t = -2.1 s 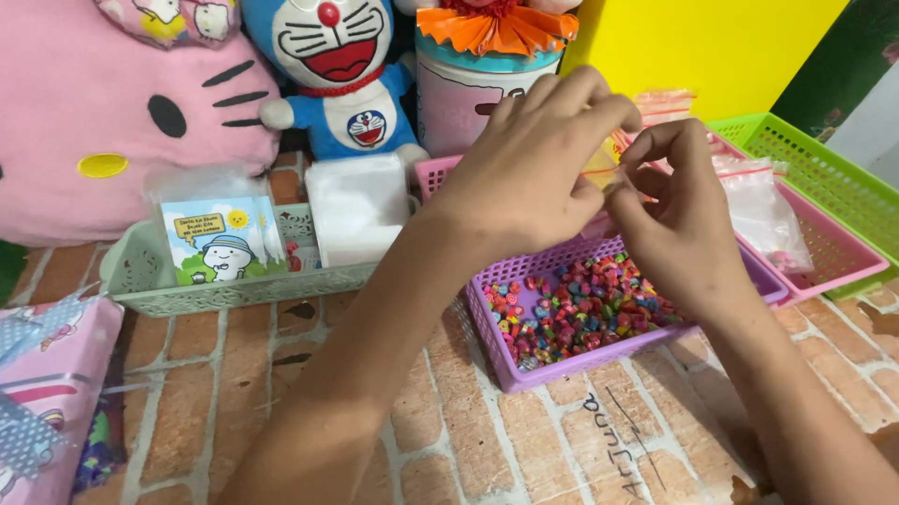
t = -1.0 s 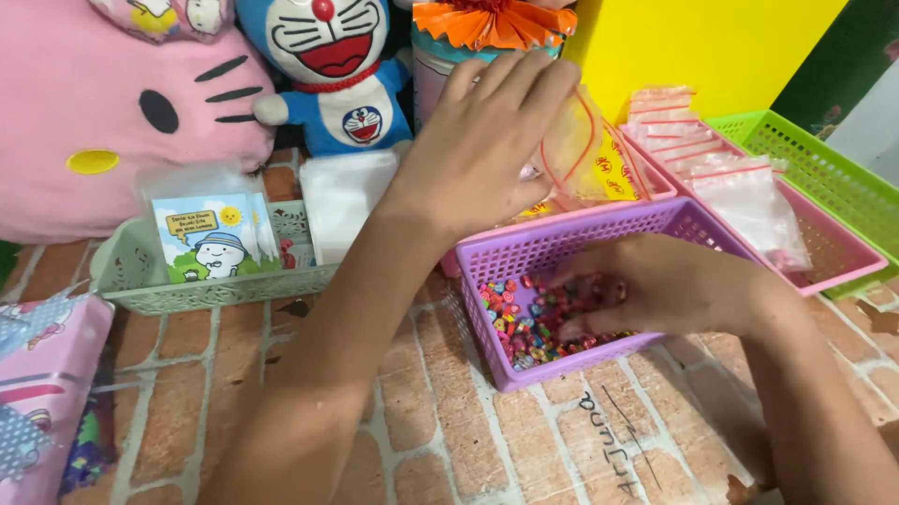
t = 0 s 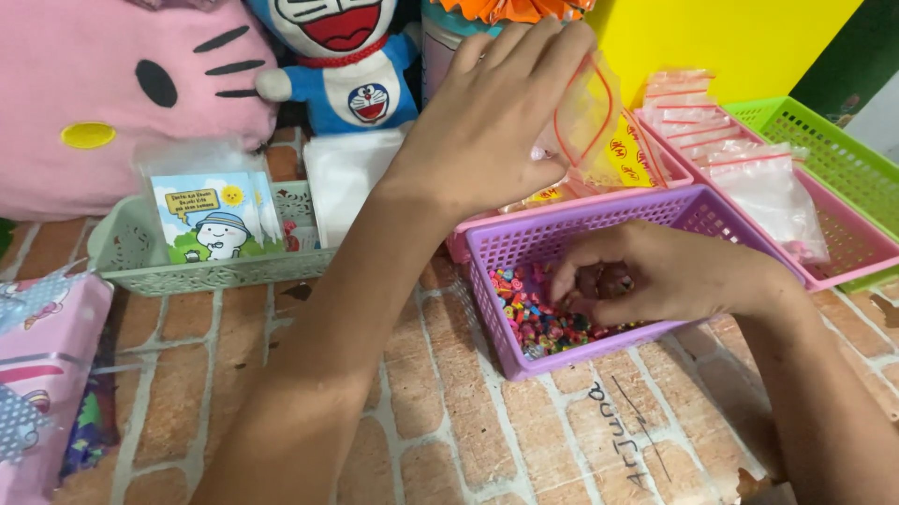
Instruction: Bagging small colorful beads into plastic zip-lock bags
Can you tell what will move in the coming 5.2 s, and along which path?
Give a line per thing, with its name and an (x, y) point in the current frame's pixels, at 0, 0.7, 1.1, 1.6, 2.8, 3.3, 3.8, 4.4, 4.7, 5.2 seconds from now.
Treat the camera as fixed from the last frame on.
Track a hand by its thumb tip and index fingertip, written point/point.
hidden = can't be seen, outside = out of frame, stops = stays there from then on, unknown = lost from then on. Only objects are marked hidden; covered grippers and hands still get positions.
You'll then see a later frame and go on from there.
clear zip-lock bag with red seal: (584, 119) (578, 152) (573, 160) (574, 162) (568, 150) (569, 153) (577, 169) (577, 172) (572, 165) (571, 163)
pinch of small colorful beads: (612, 283) (615, 174) (654, 131) (647, 135) hidden hidden hidden hidden hidden hidden
left hand: (548, 163)/(581, 65) (542, 186)/(583, 107) (550, 191)/(571, 122) (552, 190)/(572, 121) (543, 182)/(560, 115) (545, 181)/(565, 111) (556, 195)/(583, 128) (554, 184)/(582, 132) (555, 192)/(576, 123) (553, 190)/(579, 121)
right hand: (587, 318)/(551, 305) (633, 176)/(624, 158) (679, 133)/(665, 129) (668, 128)/(653, 115) (576, 309)/(569, 277) (596, 283)/(577, 277) (611, 171)/(635, 156) (605, 168)/(610, 159) (598, 266)/(571, 246) (578, 309)/(556, 298)

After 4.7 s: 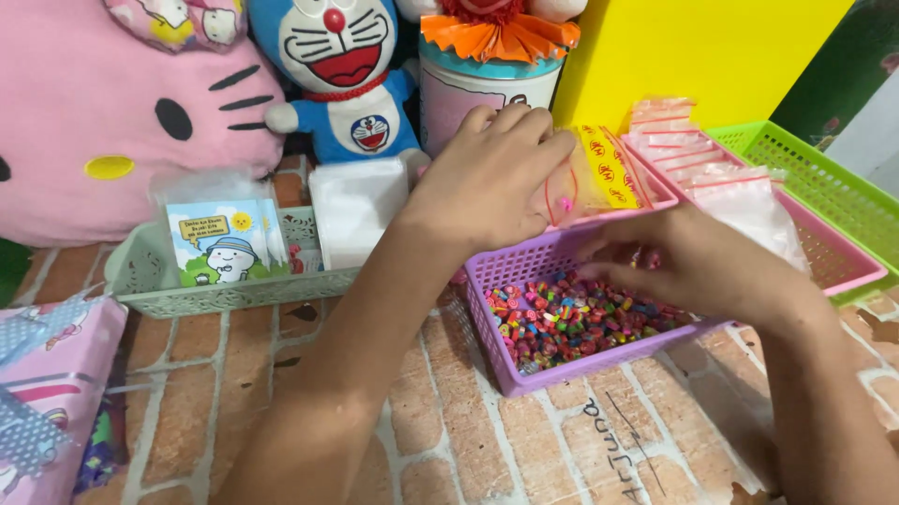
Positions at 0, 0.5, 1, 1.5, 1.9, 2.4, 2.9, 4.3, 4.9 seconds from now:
small blue bead: hidden hidden hidden hidden hidden hidden hidden (577, 200) (557, 196)
left hand: (547, 214)/(564, 150) (545, 212)/(567, 149) (546, 211)/(570, 146) (542, 215)/(570, 160) (554, 221)/(572, 171) (555, 211)/(570, 148) (559, 211)/(566, 152) (546, 216)/(569, 160) (545, 210)/(562, 162)
right hand: (588, 284)/(563, 265) (572, 326)/(551, 315) (565, 324)/(560, 317) (589, 206)/(588, 193) (589, 204)/(580, 195) (610, 279)/(589, 278) (584, 325)/(566, 315) (585, 208)/(587, 203) (625, 232)/(617, 247)

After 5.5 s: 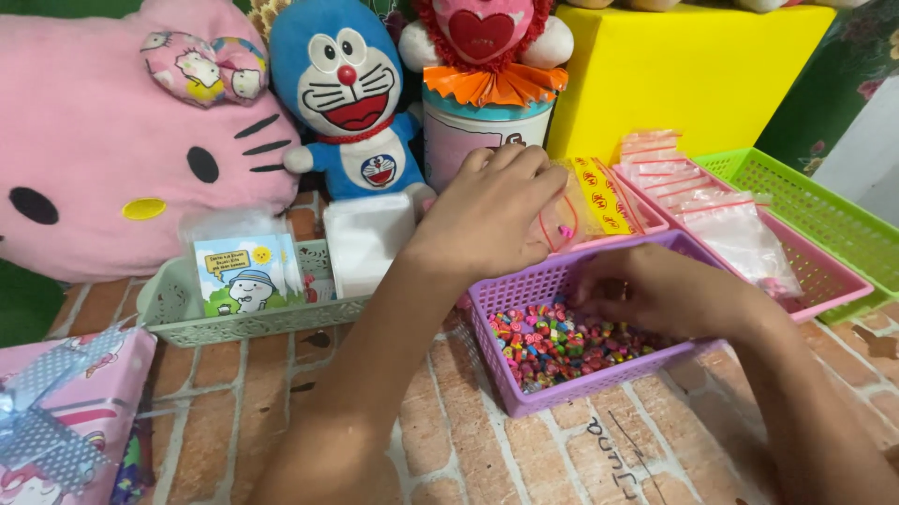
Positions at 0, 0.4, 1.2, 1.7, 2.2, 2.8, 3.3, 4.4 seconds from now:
right hand: (587, 316)/(577, 311) (596, 238)/(586, 228) (609, 337)/(593, 333) (612, 336)/(592, 336) (600, 306)/(593, 308) (588, 235)/(594, 233) (574, 245)/(580, 242) (604, 316)/(593, 313)

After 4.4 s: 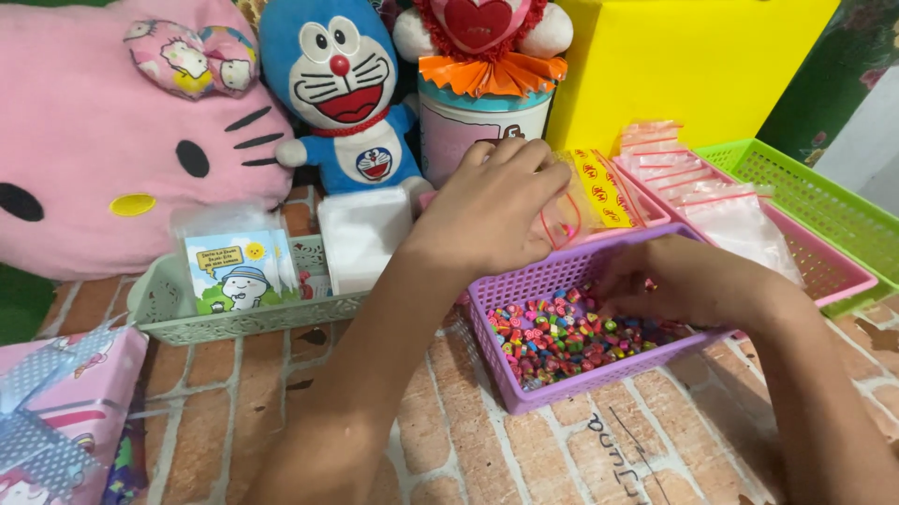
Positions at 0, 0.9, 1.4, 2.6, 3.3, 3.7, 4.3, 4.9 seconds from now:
clear zip-lock bag with red seal: (559, 217) (563, 220) (564, 224) (563, 218) (564, 218) (570, 224) (573, 226) (585, 206)
left hand: (544, 240)/(557, 189) (548, 237)/(559, 194) (548, 246)/(563, 198) (547, 239)/(557, 195) (555, 237)/(561, 192) (547, 247)/(570, 200) (561, 245)/(571, 209) (579, 229)/(599, 174)
right hand: (605, 311)/(593, 308) (605, 272)/(596, 268) (590, 235)/(587, 226) (664, 292)/(720, 321) (653, 331)/(659, 340) (614, 226)/(605, 218) (587, 240)/(570, 222) (614, 213)/(610, 177)

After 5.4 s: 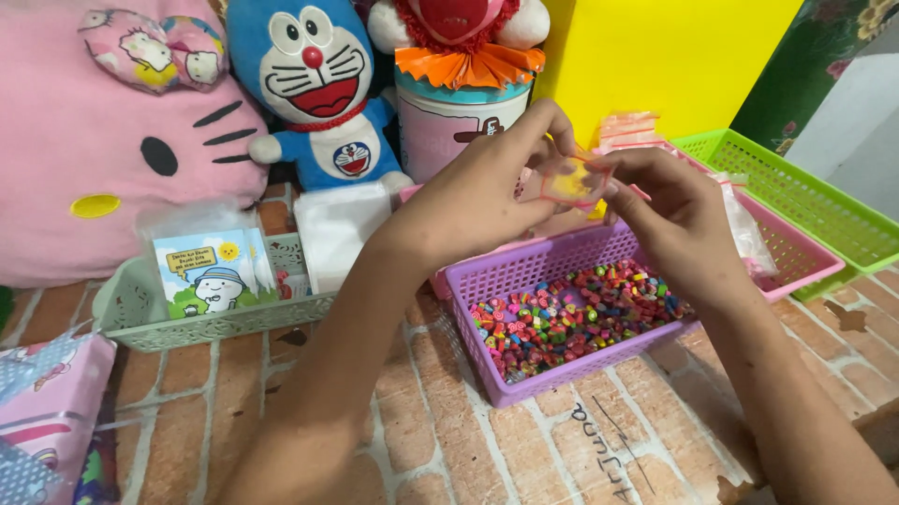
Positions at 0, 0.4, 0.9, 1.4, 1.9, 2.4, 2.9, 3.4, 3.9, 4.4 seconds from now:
clear zip-lock bag with red seal: (570, 182) (575, 178) (582, 172) (556, 142) (565, 159) (589, 146) (579, 161) (571, 164) (568, 153) (577, 162)
left hand: (593, 215)/(563, 159) (546, 152)/(551, 150) (526, 133)/(512, 141) (494, 96)/(489, 112) (514, 114)/(505, 130) (525, 131)/(521, 144) (523, 127)/(514, 134) (508, 121)/(509, 126) (503, 108)/(495, 120) (535, 122)/(519, 128)
right hand: (604, 189)/(598, 166) (618, 170)/(614, 163) (642, 135)/(643, 151) (592, 194)/(582, 199) (593, 178)/(581, 184) (652, 141)/(641, 163) (612, 181)/(605, 196) (603, 210)/(603, 219) (621, 188)/(616, 219) (630, 163)/(619, 141)

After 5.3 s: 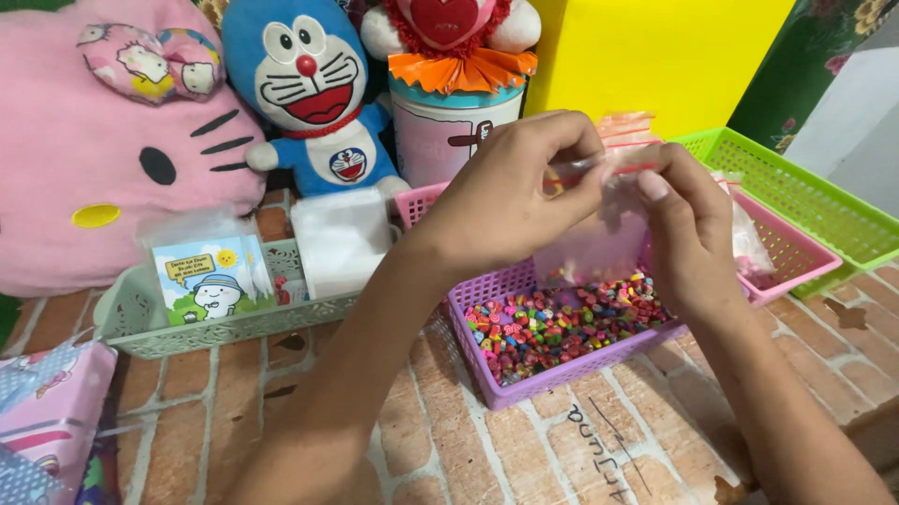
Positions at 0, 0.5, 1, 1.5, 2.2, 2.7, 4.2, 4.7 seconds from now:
clear zip-lock bag with red seal: (593, 222) (609, 213) (604, 214) (610, 214) (627, 154) (571, 194) (779, 190) (789, 230)
left hand: (606, 176)/(592, 182) (593, 164)/(567, 179) (586, 157)/(556, 169) (603, 197)/(588, 180) (541, 198)/(538, 202) (515, 160)/(508, 171) (770, 237)/(760, 223) (700, 216)/(689, 186)
right hand: (646, 178)/(620, 185) (679, 148)/(665, 173) (668, 158)/(661, 169) (645, 163)/(633, 149) (674, 136)/(671, 139) (616, 184)/(605, 181) (799, 136)/(776, 124) (819, 174)/(800, 186)

